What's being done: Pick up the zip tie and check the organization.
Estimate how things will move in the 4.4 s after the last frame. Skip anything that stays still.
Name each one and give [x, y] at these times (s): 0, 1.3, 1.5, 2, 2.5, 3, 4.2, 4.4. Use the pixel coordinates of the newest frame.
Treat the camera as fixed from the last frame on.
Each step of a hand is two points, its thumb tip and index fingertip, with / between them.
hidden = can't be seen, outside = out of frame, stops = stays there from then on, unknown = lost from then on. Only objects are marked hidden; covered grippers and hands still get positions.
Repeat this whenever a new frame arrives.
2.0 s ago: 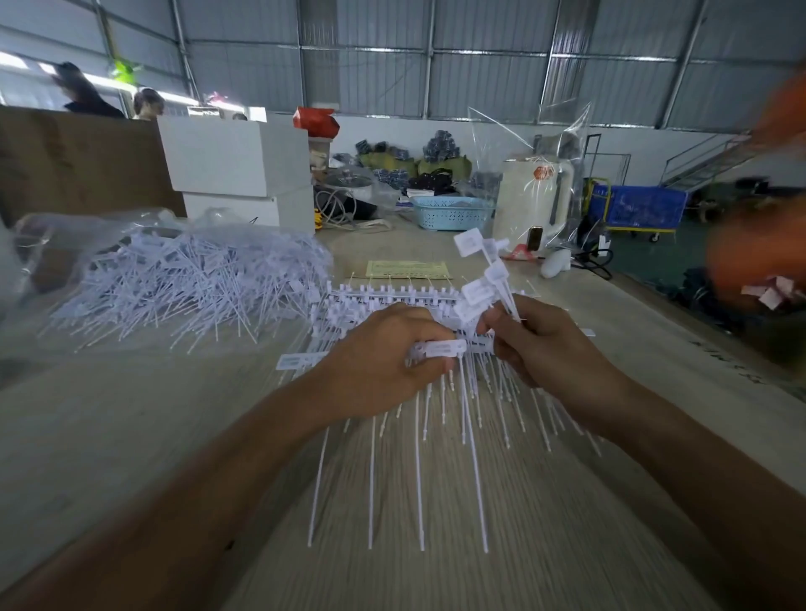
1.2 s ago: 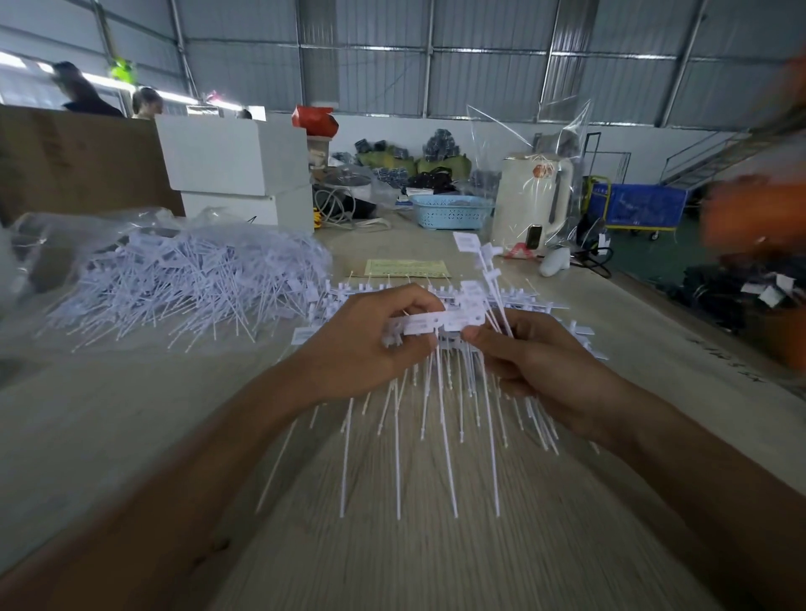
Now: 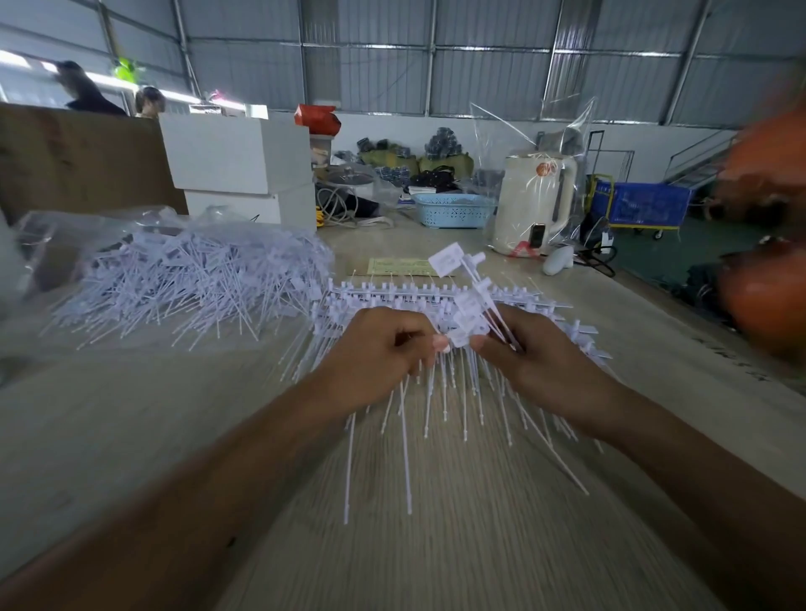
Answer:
short strip of white zip ties: [409, 346] [422, 354] [415, 355] [423, 342] [421, 345] [422, 348] [426, 338] [441, 335]
bunch of white zip ties: [479, 300] [481, 295] [625, 230] [511, 257] [562, 238] [617, 240] [596, 249] [524, 289]
left hand: [441, 336]/[434, 356] [452, 360]/[461, 341] [439, 364]/[452, 345] [429, 345]/[459, 320] [424, 350]/[457, 324] [422, 354]/[458, 326] [455, 346]/[451, 316] [478, 341]/[449, 302]
right hand: [470, 334]/[480, 352] [505, 308]/[518, 333] [597, 257]/[592, 290] [503, 291]/[491, 317] [526, 267]/[510, 276] [539, 256]/[519, 261] [532, 238]/[511, 276] [491, 306]/[487, 328]

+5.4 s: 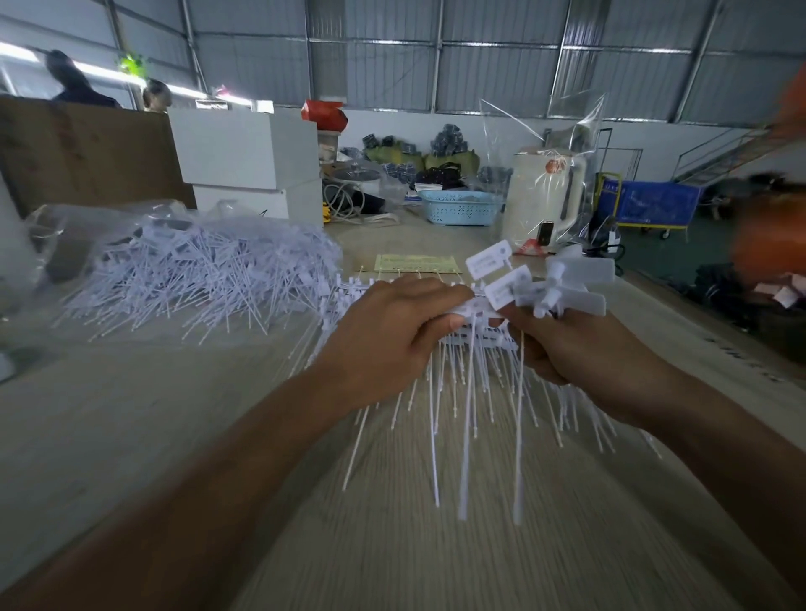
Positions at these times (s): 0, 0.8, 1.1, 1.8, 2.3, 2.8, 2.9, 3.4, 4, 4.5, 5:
short strip of white zip ties: [460, 317] [451, 321] [454, 318] [461, 331] [462, 336] [479, 309] [473, 307] [472, 318] [460, 315] [468, 347] [461, 327]
bunch of white zip ties: [544, 287] [506, 310] [526, 302] [555, 287] [528, 295] [581, 270] [578, 270] [541, 298] [523, 310] [596, 258] [612, 239]
left hand: [458, 310]/[470, 290] [454, 302]/[473, 330] [467, 315]/[479, 299] [461, 333]/[479, 310] [486, 336]/[477, 311] [470, 318]/[481, 290] [470, 309]/[475, 287] [463, 305]/[466, 303] [460, 310]/[470, 319] [488, 359]/[488, 343] [468, 333]/[482, 311]
right hand: [496, 289]/[527, 341] [516, 325]/[506, 321] [508, 326]/[512, 340] [518, 293]/[525, 329] [483, 330]/[495, 334] [513, 296]/[547, 316] [506, 297]/[541, 319] [504, 305]/[502, 323] [519, 304]/[511, 301] [572, 269]/[564, 271] [550, 262]/[553, 271]

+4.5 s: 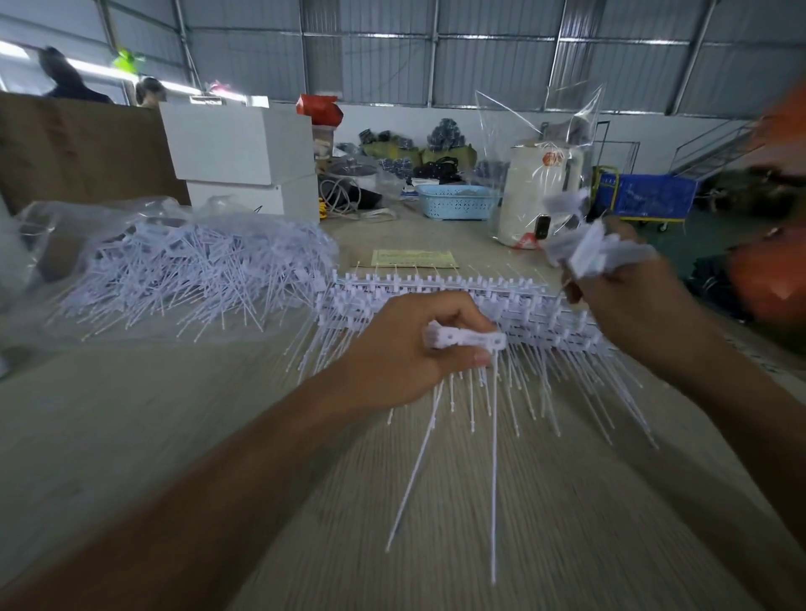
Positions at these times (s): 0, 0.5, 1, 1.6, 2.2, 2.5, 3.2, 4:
short strip of white zip ties: [463, 340] [456, 320] [456, 322] [469, 310] [468, 309] [479, 299] [472, 304] [479, 296]
bunch of white zip ties: [592, 249] [608, 229] [596, 258] [594, 251] [561, 270] [567, 263] [546, 282] [552, 268]
left hand: [484, 352]/[483, 337] [463, 327]/[477, 304] [464, 327]/[481, 304] [482, 316]/[486, 275] [487, 317]/[488, 294] [468, 300]/[479, 275] [453, 293]/[472, 316] [473, 299]/[486, 272]
right hand: [567, 260]/[559, 263] [544, 253]/[548, 263] [549, 258]/[523, 294] [536, 269]/[526, 298] [510, 290]/[516, 308] [509, 283]/[536, 325] [536, 298]/[532, 317] [502, 291]/[503, 312]

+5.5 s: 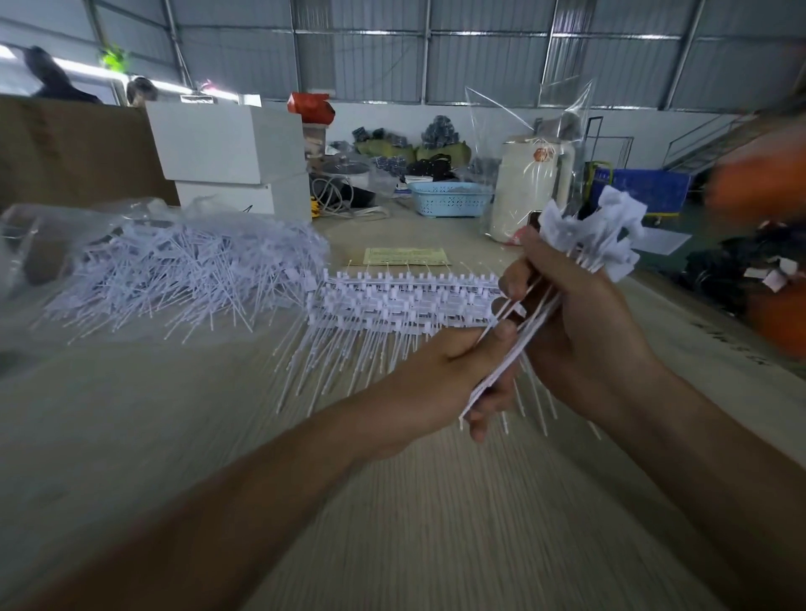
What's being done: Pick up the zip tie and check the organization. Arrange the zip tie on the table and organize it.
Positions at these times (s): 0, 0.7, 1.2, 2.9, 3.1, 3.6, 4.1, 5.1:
bunch of white zip ties: [582, 258] [454, 215] [82, 289] [101, 252] hidden hidden hidden hidden
long strip of white zip ties: hidden hidden hidden hidden hidden [452, 321] [452, 321] [453, 297]
left hand: [515, 323]/[504, 386] [439, 256]/[453, 301] [129, 331]/[155, 314] [91, 274]/[75, 272] [170, 278]/[181, 274] [347, 296]/[337, 290] [336, 318]/[317, 325] [330, 320]/[330, 327]
right hand: [513, 236]/[507, 260] [479, 272]/[438, 286] [344, 354]/[328, 338] [228, 230]/[214, 214] [294, 277]/[282, 274] [563, 312]/[554, 305] [601, 334]/[605, 344] [612, 276]/[609, 283]

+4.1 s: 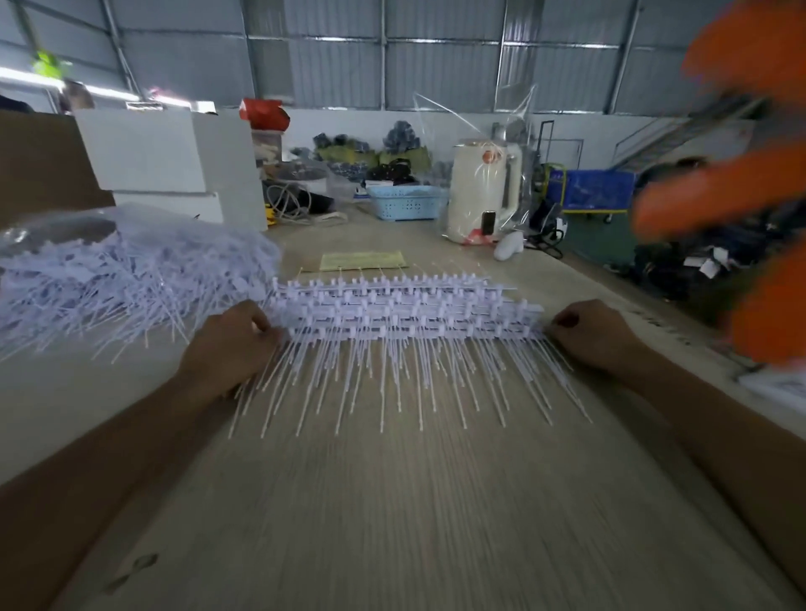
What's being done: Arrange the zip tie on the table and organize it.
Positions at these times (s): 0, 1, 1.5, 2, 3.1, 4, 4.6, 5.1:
long strip of white zip ties: [409, 325] [405, 297] [394, 277] [389, 283] [396, 220] [362, 229] [391, 286] [413, 362]
left hand: [286, 325]/[266, 333] [279, 327]/[279, 334] [269, 310]/[265, 309] [350, 291]/[364, 302] [335, 266]/[358, 274] [251, 273]/[233, 286] [223, 254]/[207, 277] [247, 309]/[231, 335]
right hand: [546, 325]/[551, 334] [549, 268]/[546, 275] [537, 249]/[532, 228] [411, 354]/[395, 321] [440, 333]/[401, 286] [546, 211]/[527, 218] [486, 282]/[441, 268] [494, 393]/[458, 349]

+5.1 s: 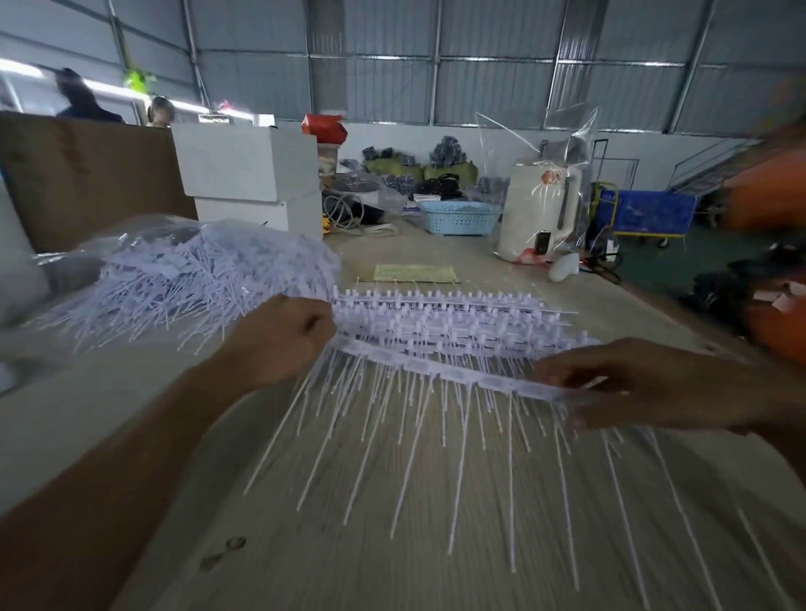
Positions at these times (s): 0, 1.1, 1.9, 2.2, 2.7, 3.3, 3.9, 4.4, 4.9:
long strip of white zip ties: [472, 380] [461, 301] [442, 319] [396, 362] [366, 383] [371, 367] [352, 373] [334, 380] [366, 350]
single white zip tie: hidden hidden hidden hidden hidden hidden [578, 319] [520, 347] [532, 319]
left hand: [323, 317]/[307, 341] [316, 282]/[297, 276] [504, 311]/[493, 306] [471, 349]/[437, 356] [482, 337]/[465, 377] [491, 316]/[459, 357] [476, 319]/[509, 319] [475, 342]/[473, 325] [493, 338]/[500, 323]
right hand: [569, 423]/[527, 374] [587, 339]/[573, 334] [555, 342]/[530, 322] [525, 362]/[521, 381] [500, 360]/[497, 376] [517, 334]/[503, 337] [573, 320]/[555, 311] [516, 349]/[511, 379] [512, 334]/[500, 365]

